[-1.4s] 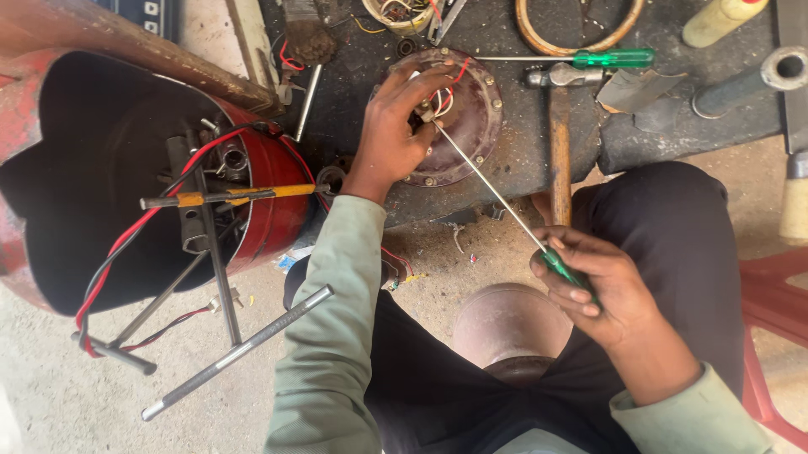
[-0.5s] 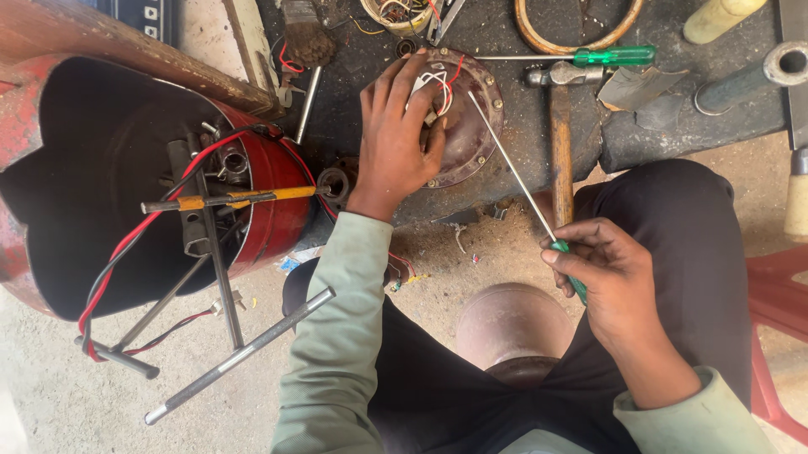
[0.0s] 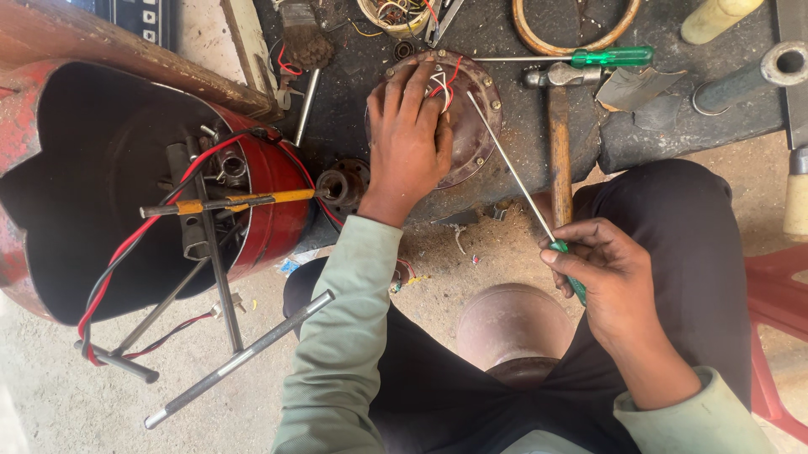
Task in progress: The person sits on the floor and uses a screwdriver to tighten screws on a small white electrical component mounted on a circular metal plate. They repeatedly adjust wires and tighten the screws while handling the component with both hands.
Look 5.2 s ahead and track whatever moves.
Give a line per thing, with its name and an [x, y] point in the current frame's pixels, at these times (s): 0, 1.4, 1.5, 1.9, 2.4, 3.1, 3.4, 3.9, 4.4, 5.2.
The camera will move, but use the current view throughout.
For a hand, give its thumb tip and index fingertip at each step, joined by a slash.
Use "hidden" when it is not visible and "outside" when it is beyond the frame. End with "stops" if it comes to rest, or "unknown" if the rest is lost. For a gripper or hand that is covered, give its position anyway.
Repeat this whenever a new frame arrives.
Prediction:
long green-handled screwdriver: [529, 199] [480, 76] [481, 77] [483, 76] [484, 80] [529, 111] [524, 229] [508, 229] stops
left hand: [443, 120]/[439, 103] [458, 141]/[447, 127] [455, 141]/[448, 128] [434, 152]/[438, 136] [446, 147]/[441, 136] [436, 127]/[416, 74] [431, 127]/[414, 73] [426, 131]/[412, 72] [427, 132]/[412, 72] [428, 132]/[413, 81]
right hand: [549, 255]/[556, 238] [451, 107]/[459, 92] [452, 106]/[459, 92] [451, 107]/[465, 90] [450, 109]/[464, 93] [526, 161]/[528, 131] [545, 280]/[545, 251] [527, 279]/[527, 250] [526, 276]/[529, 247] [528, 271]/[534, 246]

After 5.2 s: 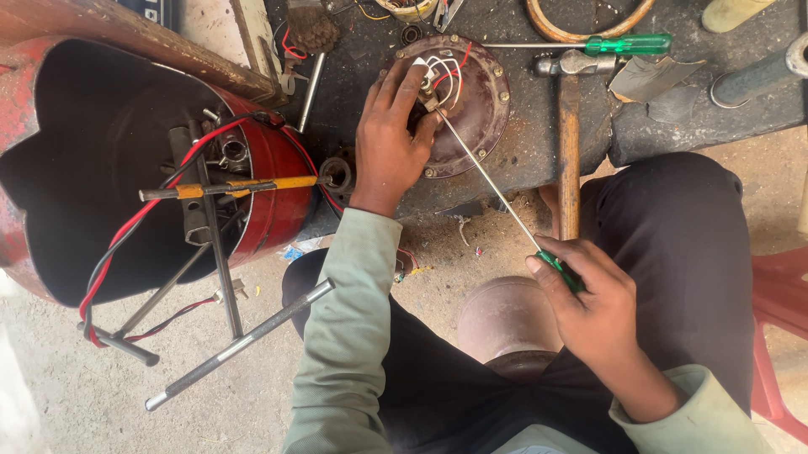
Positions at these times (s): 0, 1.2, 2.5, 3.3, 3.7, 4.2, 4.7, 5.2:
long green-handled screwdriver: [514, 214] [519, 208] [522, 202] [523, 198] [524, 197] [524, 198] [523, 201] [528, 195]
right hand: [534, 263]/[541, 238] [557, 245]/[545, 237] [553, 237]/[557, 229] [556, 234]/[556, 233] [558, 242]/[568, 225] [556, 243]/[565, 228] [557, 236]/[557, 224] [562, 241]/[565, 226]

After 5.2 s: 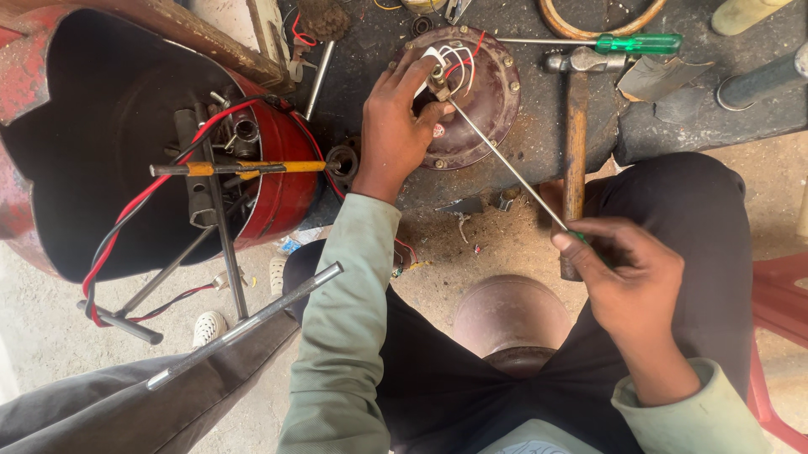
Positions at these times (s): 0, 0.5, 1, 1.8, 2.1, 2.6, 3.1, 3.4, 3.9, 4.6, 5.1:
long green-handled screwdriver: [532, 192] [532, 194] [527, 197] [538, 190] [539, 186] [549, 187] [530, 188] [532, 193] [531, 186] [538, 187] [538, 187]
small white electrical component with wires: [437, 59] [437, 58] [436, 58] [440, 53] [443, 48] [445, 45] [439, 53] [438, 53] [441, 55] [425, 72] [425, 72]
left hand: [448, 110]/[432, 58] [449, 111]/[433, 59] [450, 111]/[432, 59] [448, 106]/[433, 53] [448, 101]/[434, 48] [450, 98]/[437, 46] [446, 105]/[434, 53] [447, 106]/[433, 53] [449, 109]/[433, 55] [473, 444]/[482, 416] outside
right hand: [564, 239]/[568, 224] [561, 240]/[567, 227] [569, 235]/[565, 225] [577, 237]/[573, 221] [578, 231]/[573, 220] [583, 229]/[585, 213] [561, 230]/[563, 216] [571, 226]/[565, 217] [566, 235]/[568, 221] [578, 239]/[587, 222] [575, 238]/[580, 221]

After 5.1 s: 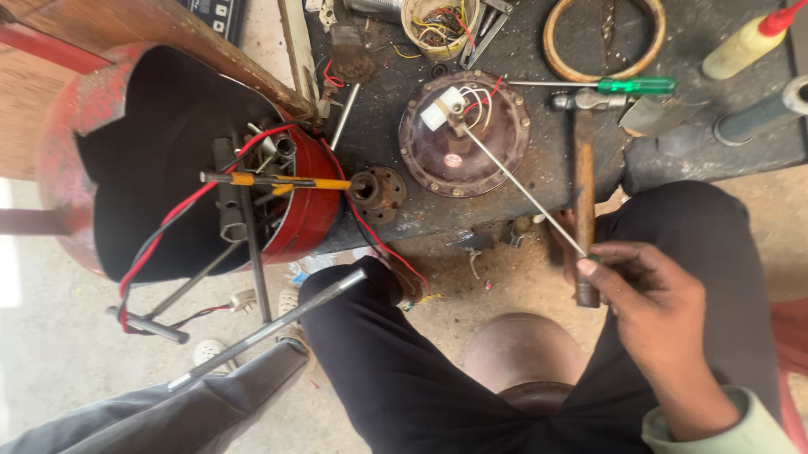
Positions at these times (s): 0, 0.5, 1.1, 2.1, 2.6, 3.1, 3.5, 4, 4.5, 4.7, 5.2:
long green-handled screwdriver: [549, 217] [584, 190] [521, 100] [516, 82] stops
small white electrical component with wires: [446, 107] [446, 107] [446, 107] [447, 103] [459, 93] stops
left hand: outside outside/[614, 416] [481, 163]/[465, 144] [472, 158]/[465, 148] [445, 153]/[446, 108] [432, 156]/[442, 111] [435, 156]/[442, 113] [437, 154]/[441, 111] [438, 154]/[443, 112] [439, 155]/[443, 111] [441, 157]/[447, 106]
right hand: [588, 267]/[592, 252] [609, 253]/[617, 234] [521, 131]/[535, 107] [485, 133]/[485, 118] [476, 136]/[473, 116] [485, 149]/[469, 130] [479, 150]/[466, 133] [475, 149]/[465, 132] stops

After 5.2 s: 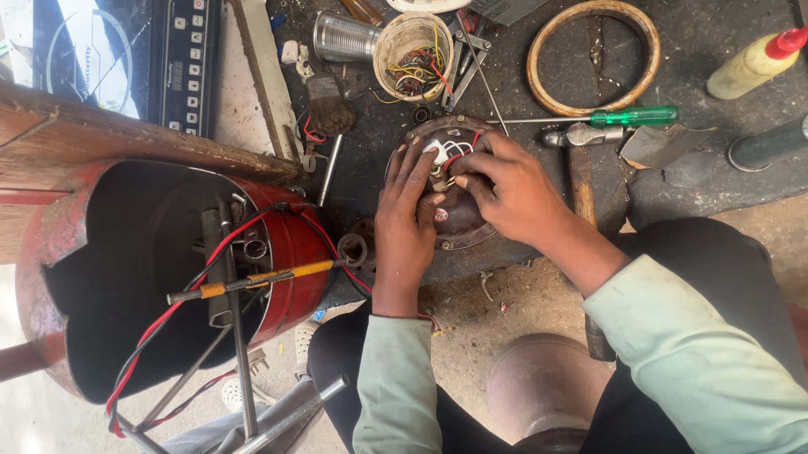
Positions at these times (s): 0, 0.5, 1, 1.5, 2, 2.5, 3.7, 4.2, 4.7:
left hand: [433, 196]/[432, 147] [430, 197]/[431, 148] [431, 195]/[431, 146] [447, 191]/[440, 175] [452, 191]/[448, 182] [449, 188]/[443, 179] [454, 186]/[451, 182] [452, 187]/[446, 184] [448, 188]/[442, 186]

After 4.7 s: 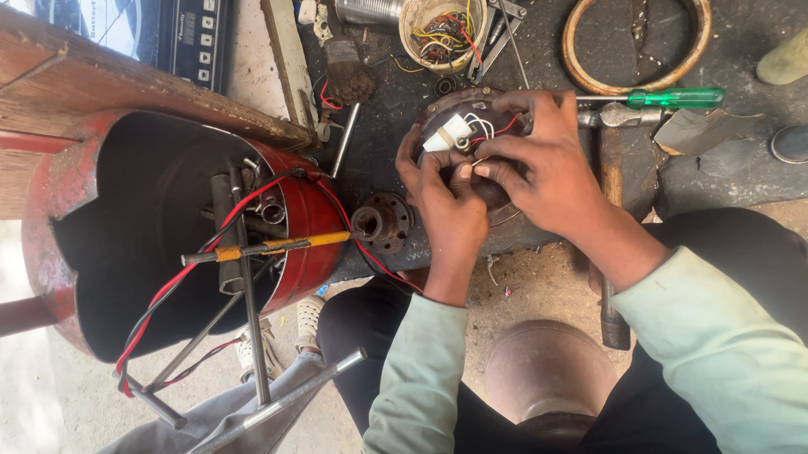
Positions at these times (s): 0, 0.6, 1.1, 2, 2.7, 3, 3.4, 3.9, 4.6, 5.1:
long green-handled screwdriver: [526, 84] [526, 84] [526, 84] [526, 84] [526, 84] [526, 84] [539, 108] [578, 268] [561, 263] [562, 257]
small white electrical component with wires: [451, 132] [452, 132] [456, 130] [457, 130] [456, 130] [455, 130] [459, 123] stops
left hand: [468, 165]/[462, 163] [464, 163]/[458, 162] [459, 177]/[443, 124] [452, 176]/[445, 120] [456, 176]/[444, 123] [462, 174]/[444, 122] [473, 168]/[453, 117] [486, 170]/[452, 111] stops
right hand: [484, 174]/[484, 154] [481, 175]/[479, 158] [486, 162]/[482, 149] [487, 165]/[476, 152] [492, 164]/[476, 145] [501, 160]/[492, 139] [552, 178]/[553, 115] [599, 319]/[606, 290] [580, 319]/[590, 283] [587, 312]/[596, 278]

